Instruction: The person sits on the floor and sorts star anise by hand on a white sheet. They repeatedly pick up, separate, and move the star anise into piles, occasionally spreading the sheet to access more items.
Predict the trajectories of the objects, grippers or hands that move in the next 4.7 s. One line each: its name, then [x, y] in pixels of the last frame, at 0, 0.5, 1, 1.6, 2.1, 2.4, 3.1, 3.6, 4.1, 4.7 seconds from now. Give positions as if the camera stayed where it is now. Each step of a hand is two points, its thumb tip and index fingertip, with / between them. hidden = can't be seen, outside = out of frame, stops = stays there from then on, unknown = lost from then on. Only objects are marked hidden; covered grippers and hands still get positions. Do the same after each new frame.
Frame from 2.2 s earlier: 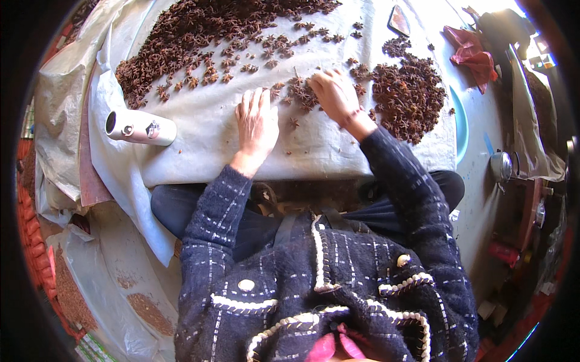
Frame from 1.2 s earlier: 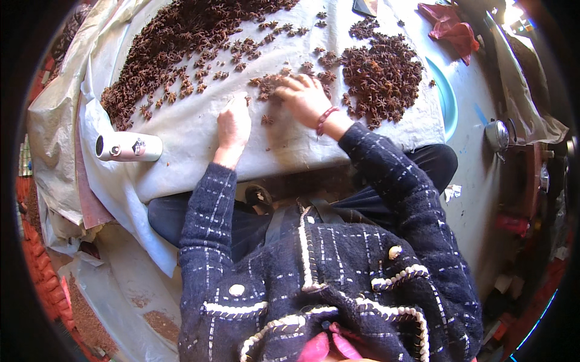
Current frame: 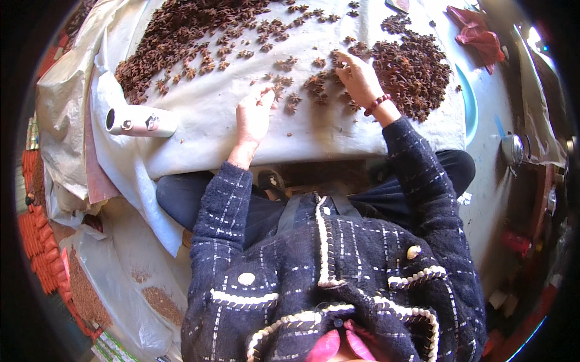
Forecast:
pile of star anise: [412, 74] [412, 74] [412, 74] [412, 74] [412, 74] [412, 74] [412, 74] [412, 74] [412, 74] [391, 67]
small cluster of star anise: [317, 85] [337, 80] [333, 87] [332, 88] [339, 83] [342, 72] [335, 54] stops
left hand: [268, 94]/[267, 86] [309, 63]/[302, 48] [295, 110]/[297, 103] [289, 128]/[296, 119] [292, 123]/[293, 105] [288, 84]/[287, 73] [284, 54]/[283, 48] [296, 59]/[290, 62] [286, 55]/[281, 58] [300, 51]/[296, 51]
right hand: [341, 69]/[338, 52] [296, 139]/[289, 124] [347, 68]/[348, 70] [344, 69]/[347, 67] [345, 160]/[342, 158] [305, 115]/[300, 107] [395, 90]/[392, 78] [368, 104]/[364, 92] [368, 107]/[363, 93] [346, 118]/[340, 102]

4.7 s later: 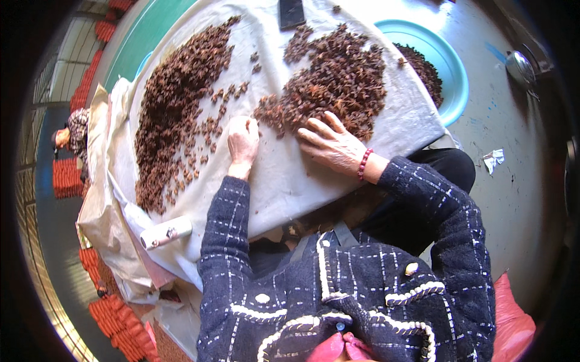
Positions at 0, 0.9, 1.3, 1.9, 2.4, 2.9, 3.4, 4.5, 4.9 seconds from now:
pile of star anise: [333, 83] [388, 39] [423, 75] stops
left hand: [255, 119]/[253, 120] [373, 32]/[365, 21] [294, 40]/[283, 32] [332, 62]/[330, 60] [298, 91]/[299, 92] [321, 177]/[322, 171] [283, 115]/[256, 104] [374, 26]/[369, 21] [251, 148]/[244, 135]
right hand: [319, 156]/[306, 146] [366, 90]/[359, 71] [355, 76]/[349, 62] [321, 131]/[313, 123] [318, 99]/[315, 88] [325, 89]/[320, 83] [335, 81]/[327, 71] [384, 46]/[376, 38] [345, 35]/[342, 30]

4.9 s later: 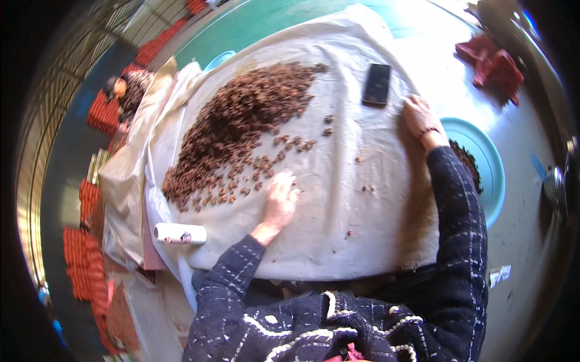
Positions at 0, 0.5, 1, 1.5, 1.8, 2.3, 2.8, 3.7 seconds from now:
large heap of star anise: [236, 118] [236, 118] [236, 118] [226, 136] [232, 148] [228, 158] [216, 164] [233, 161]
left hand: [296, 191]/[293, 177] [248, 216]/[237, 202] [245, 261]/[239, 249] [243, 263]/[238, 251] [243, 260]/[239, 248] [242, 258]/[238, 245] [294, 201]/[277, 180] [305, 187]/[302, 190]
right hand: [407, 111]/[406, 104] [413, 99]/[413, 95] [336, 66]/[349, 57] [259, 91]/[260, 90] [290, 94]/[290, 86] [272, 120]/[275, 116] [298, 181]/[294, 163] [353, 198]/[353, 189]

